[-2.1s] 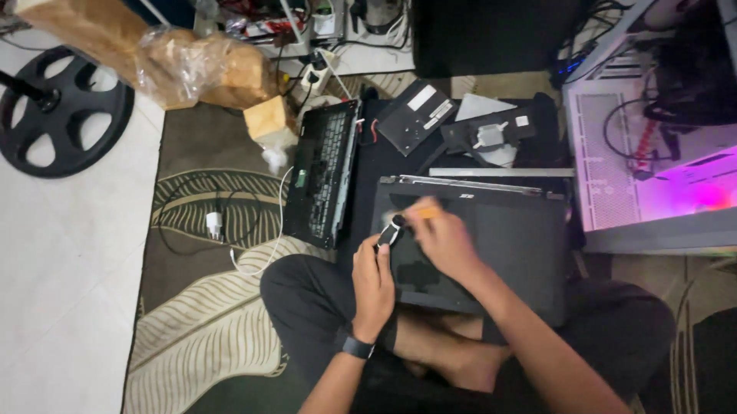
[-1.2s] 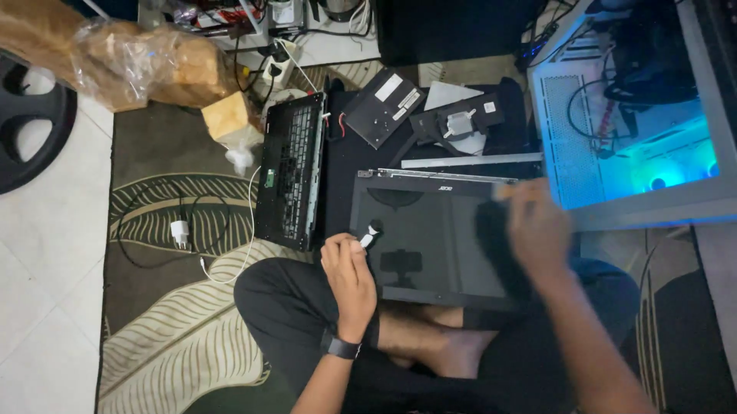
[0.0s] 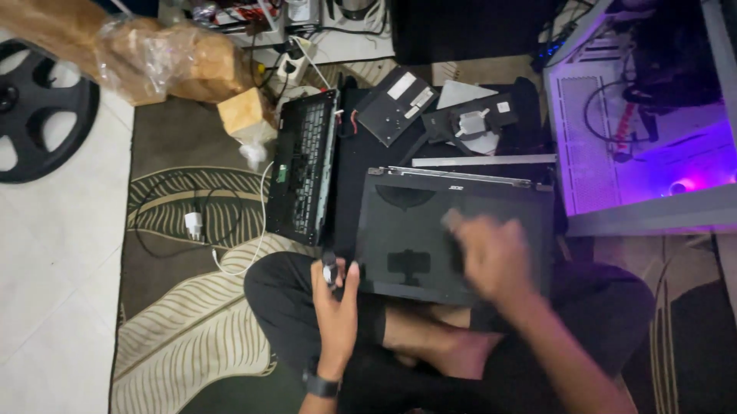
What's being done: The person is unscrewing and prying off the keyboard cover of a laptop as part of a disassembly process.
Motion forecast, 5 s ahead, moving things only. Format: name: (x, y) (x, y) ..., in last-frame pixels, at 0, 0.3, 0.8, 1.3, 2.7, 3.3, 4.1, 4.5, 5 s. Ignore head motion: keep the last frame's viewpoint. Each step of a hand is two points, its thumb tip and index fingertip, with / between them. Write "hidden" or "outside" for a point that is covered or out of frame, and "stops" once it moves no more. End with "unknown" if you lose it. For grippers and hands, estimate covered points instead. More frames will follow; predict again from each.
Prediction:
black and white screwdriver: (330, 274) (322, 295) (326, 285) (328, 280) (303, 279) (364, 135) (360, 135) (370, 139) (362, 147)
small orange brush: (461, 224) (381, 279) (432, 256) (454, 287) (574, 286) stops
left hand: (349, 266)/(341, 288) (343, 292)/(335, 310) (354, 284)/(342, 301) (358, 282)/(348, 297) (321, 281)/(332, 298) (367, 150)/(355, 137) (355, 149)/(352, 129) (376, 151)/(368, 128) (458, 156)/(451, 116)
right hand: (470, 241)/(460, 238) (387, 285)/(383, 296) (434, 285)/(427, 263) (456, 298)/(457, 295) (539, 277)/(549, 283) stops

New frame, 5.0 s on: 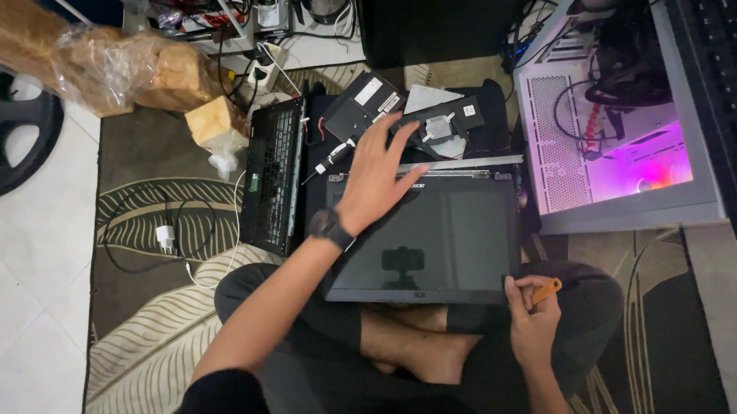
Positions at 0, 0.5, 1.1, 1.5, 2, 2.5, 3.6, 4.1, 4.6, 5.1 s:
small orange brush: (545, 291) (543, 292) (543, 293) (576, 252) hidden hidden (606, 297) (574, 290) (458, 201) (448, 196)
silver optical drive: (434, 115) (434, 115) (434, 115) (434, 115) (441, 123) (448, 129) (526, 268) (488, 283) (393, 245) (398, 248)
black plastic cover with white sticker: (439, 122) (442, 119) (441, 120) (449, 119) (456, 108) (456, 108) (456, 124) stops
left hand: (426, 164)/(416, 125) (459, 144)/(460, 101) (448, 139)/(456, 103) (452, 139)/(463, 102) (455, 132)/(467, 92) (453, 131)/(466, 91) (460, 141)/(474, 108) (464, 216)/(479, 198) (390, 255)/(381, 231) (399, 258)/(386, 251)
right hand: (511, 284)/(517, 289) (512, 283)/(519, 289) (511, 284)/(518, 288) (546, 241)/(547, 251) (477, 130)/(486, 111) (459, 136)/(466, 81) (554, 285)/(582, 275) (524, 291)/(564, 296) (454, 209)/(461, 206) (350, 162)/(342, 151)

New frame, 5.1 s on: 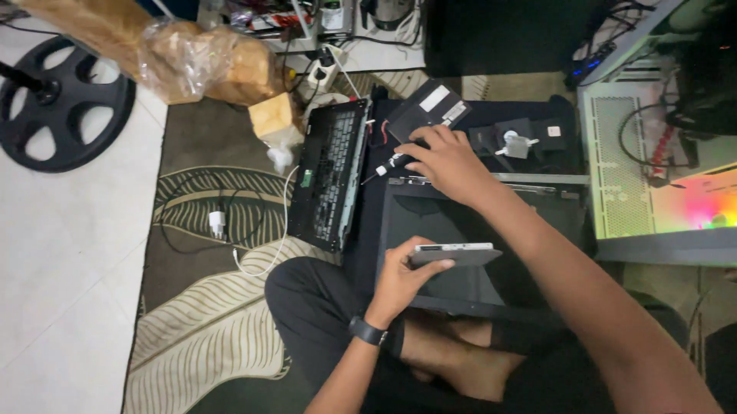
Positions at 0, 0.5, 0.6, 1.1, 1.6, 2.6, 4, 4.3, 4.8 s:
black and white screwdriver: (394, 162) (498, 156) (574, 180) (605, 258) (587, 257) (533, 274) (543, 277) (534, 270) (538, 268)
silver optical drive: (455, 254) (463, 256) (482, 269) (500, 274) stops
left hand: (456, 264)/(443, 256) (462, 268)/(454, 253) (479, 277)/(472, 262) (492, 279)/(493, 270) stops
right hand: (410, 165)/(403, 153) (504, 165)/(510, 147) (597, 181)/(587, 170) (573, 262)/(652, 229) (560, 259)/(634, 235) (509, 281)/(550, 265) (519, 285)/(573, 269) (514, 277)/(536, 270) (526, 277)/(557, 254)

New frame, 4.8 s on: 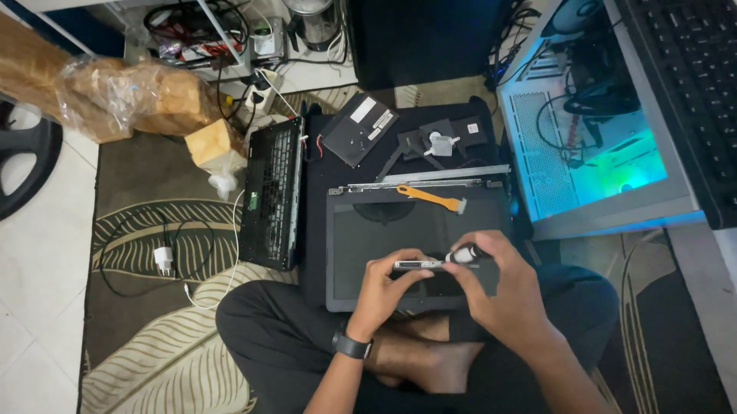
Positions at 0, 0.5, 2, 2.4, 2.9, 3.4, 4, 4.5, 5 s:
black and white screwdriver: (462, 255) (467, 249) (440, 154) (400, 179) (392, 198) (408, 200) (406, 216) (414, 226) (412, 230)
right hand: (452, 266)/(472, 240) (462, 267)/(481, 230) (420, 175)/(431, 152) (380, 196)/(388, 183) (381, 212)/(388, 198) (391, 209)/(402, 201) (385, 224)/(401, 213) (396, 233)/(410, 224) (392, 232)/(404, 225)

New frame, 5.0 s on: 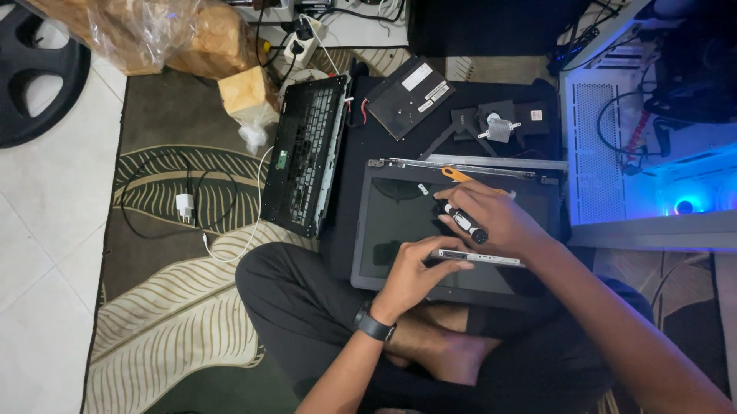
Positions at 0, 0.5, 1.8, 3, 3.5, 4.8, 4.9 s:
black and white screwdriver: (462, 220) (464, 219) (467, 222) (484, 215) (502, 182) (557, 223) (552, 222)
left hand: (472, 265)/(472, 251) (474, 266)/(473, 252) (474, 266)/(473, 250) (472, 265)/(472, 249) (471, 264)/(472, 248) (481, 270)/(446, 221) (479, 268)/(447, 222)
right hand: (439, 218)/(453, 213) (442, 219)/(456, 213) (446, 222)/(457, 216) (456, 211)/(472, 213) (465, 190)/(482, 188) (530, 226)/(608, 209) (524, 227)/(598, 208)

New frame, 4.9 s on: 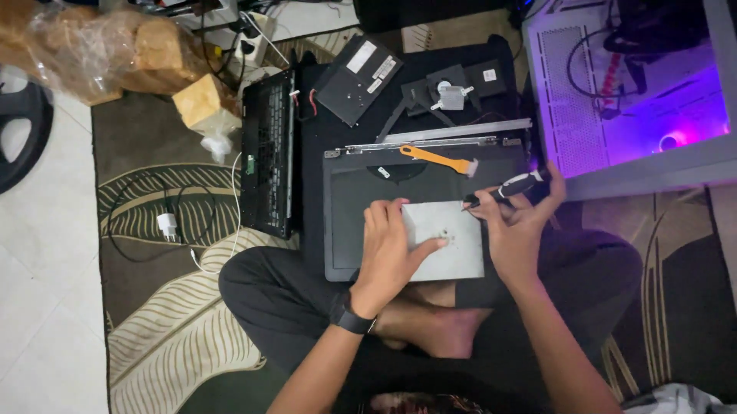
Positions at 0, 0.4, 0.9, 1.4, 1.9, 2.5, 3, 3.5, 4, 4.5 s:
black and white screwdriver: (511, 187) (508, 182) (499, 192) (478, 204) (486, 198) (483, 202) (481, 205) (487, 201) stops
left hand: (444, 245)/(406, 204) (449, 236)/(440, 196) (449, 231)/(440, 203) stops
right hand: (485, 197)/(554, 166) (482, 191)/(548, 158) (480, 199)/(536, 174) (473, 209)/(501, 186) (470, 204)/(508, 185) (470, 209)/(506, 186) (460, 213)/(509, 186) (469, 207)/(520, 181) (472, 209)/(521, 189) (470, 206)/(517, 184)

